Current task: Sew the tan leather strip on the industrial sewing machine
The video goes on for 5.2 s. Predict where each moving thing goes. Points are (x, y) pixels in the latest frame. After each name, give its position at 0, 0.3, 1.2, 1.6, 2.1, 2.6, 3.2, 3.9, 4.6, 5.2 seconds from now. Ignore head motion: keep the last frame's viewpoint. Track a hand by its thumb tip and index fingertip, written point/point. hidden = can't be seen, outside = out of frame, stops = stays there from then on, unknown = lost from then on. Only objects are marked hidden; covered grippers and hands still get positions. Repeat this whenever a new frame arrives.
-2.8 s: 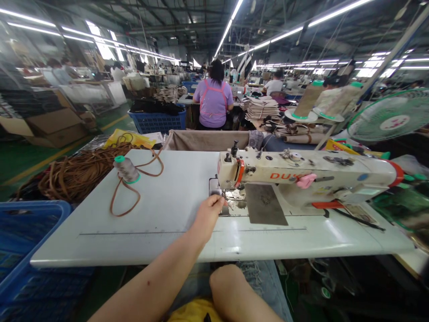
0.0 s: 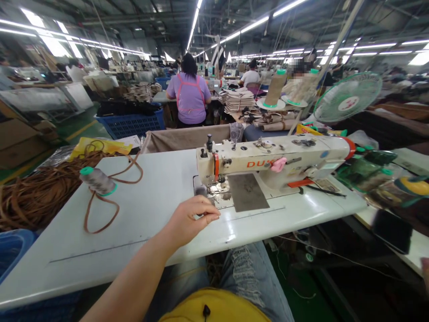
pink thread snips: hidden (308, 226) (232, 228) (231, 227) (242, 220) (217, 214) stops
thin sewing thread: (282, 238) (218, 214) (215, 213) (214, 213) (216, 218) (215, 216) (205, 187) stops
left hand: (217, 214)/(220, 215) (214, 213)/(218, 213) (209, 212)/(213, 211) (209, 212)/(213, 211) (212, 218)/(215, 216) (217, 219)/(216, 215) (203, 187)/(205, 189) stops

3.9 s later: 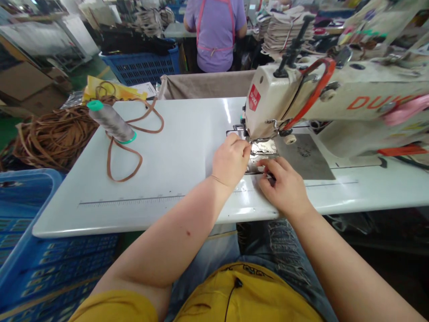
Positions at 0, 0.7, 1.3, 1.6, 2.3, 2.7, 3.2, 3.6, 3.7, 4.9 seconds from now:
pink thread snips: (269, 176) (269, 177) (269, 177) (281, 160) (283, 167) (284, 172) (298, 177) (300, 176) (299, 175) (257, 184)
thin sewing thread: (251, 144) (252, 144) (252, 144) (253, 145) (253, 143) (267, 167) (277, 169) (278, 168) (279, 168) (240, 150)
left hand: (247, 145)/(249, 149) (249, 143)/(248, 149) (249, 144)/(248, 148) (249, 143)/(248, 147) (251, 144)/(249, 147) (259, 163)/(275, 164) (280, 175)/(282, 167) (276, 167)/(275, 168) (279, 168)/(277, 168) (242, 150)/(236, 149)
right hand: (263, 176)/(257, 164) (263, 176)/(257, 165) (263, 177)/(255, 163) (269, 155)/(266, 154) (256, 145)/(260, 148) (266, 168)/(267, 172) (280, 169)/(279, 173) (284, 167)/(281, 171) (285, 165)/(280, 167) (257, 181)/(254, 166)

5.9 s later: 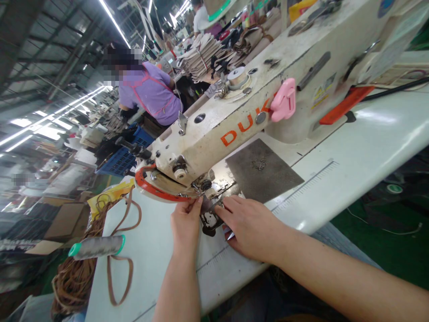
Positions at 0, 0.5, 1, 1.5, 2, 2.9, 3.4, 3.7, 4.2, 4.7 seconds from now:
pink thread snips: (229, 234) (228, 235) (229, 235) (229, 235) (229, 235) (229, 233) (234, 227) (239, 222) (247, 212) (239, 275)
thin sewing thread: (202, 197) (203, 197) (203, 197) (203, 196) (202, 197) (208, 195) (210, 192) (211, 191) (216, 198) (214, 230)
left hand: (201, 197)/(199, 198) (202, 196)/(200, 198) (202, 197)/(200, 197) (201, 196)/(200, 196) (201, 196)/(200, 197) (207, 193)/(205, 197) (206, 193)/(208, 195) (207, 192)/(209, 193) (207, 200)/(194, 192) (211, 209)/(207, 204)
right hand: (226, 230)/(217, 214) (226, 230)/(217, 214) (226, 230)/(216, 213) (226, 230)/(217, 213) (226, 230)/(217, 215) (226, 229)/(217, 215) (218, 189)/(220, 188) (215, 188)/(216, 184) (235, 211)/(235, 218) (241, 277)/(231, 286)

